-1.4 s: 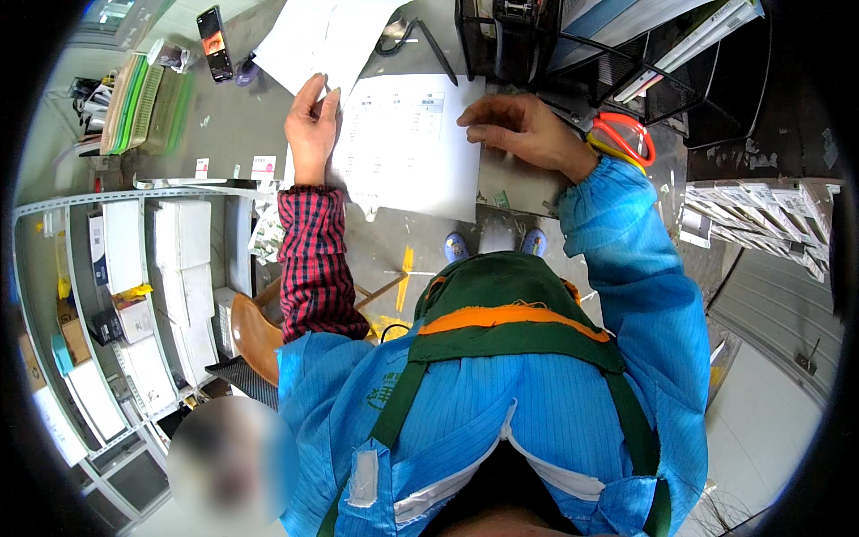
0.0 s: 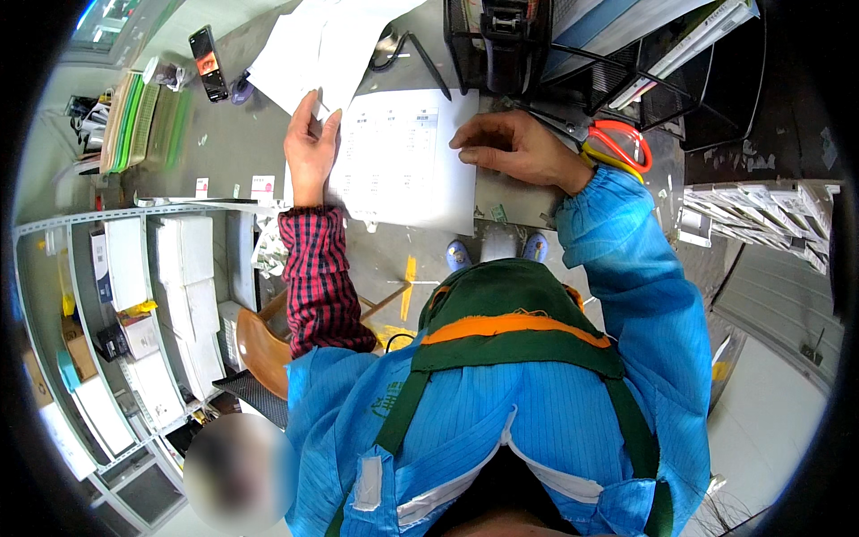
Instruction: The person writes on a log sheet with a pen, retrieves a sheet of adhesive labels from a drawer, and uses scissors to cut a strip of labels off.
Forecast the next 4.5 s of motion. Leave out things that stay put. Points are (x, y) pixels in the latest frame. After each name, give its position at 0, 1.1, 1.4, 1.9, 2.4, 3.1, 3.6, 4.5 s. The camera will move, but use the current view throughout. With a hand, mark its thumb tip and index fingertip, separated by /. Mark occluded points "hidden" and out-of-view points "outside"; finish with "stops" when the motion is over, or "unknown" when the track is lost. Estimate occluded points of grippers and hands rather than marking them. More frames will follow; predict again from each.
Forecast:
white paper sheet: (346, 43) (346, 49) (331, 68) stops
left hand: (337, 117)/(315, 98) (306, 115)/(293, 103) (290, 120)/(281, 111) (280, 125)/(267, 117) (258, 174)/(242, 159) (643, 331)/(645, 317) (696, 320)/(699, 313) (709, 325)/(711, 316)
right hand: (465, 161)/(455, 149) (469, 157)/(459, 143) (471, 154)/(461, 140) (482, 151)/(472, 136) (482, 155)/(472, 138) (689, 295)/(685, 284) (759, 304)/(762, 295) (817, 268)/(822, 248)

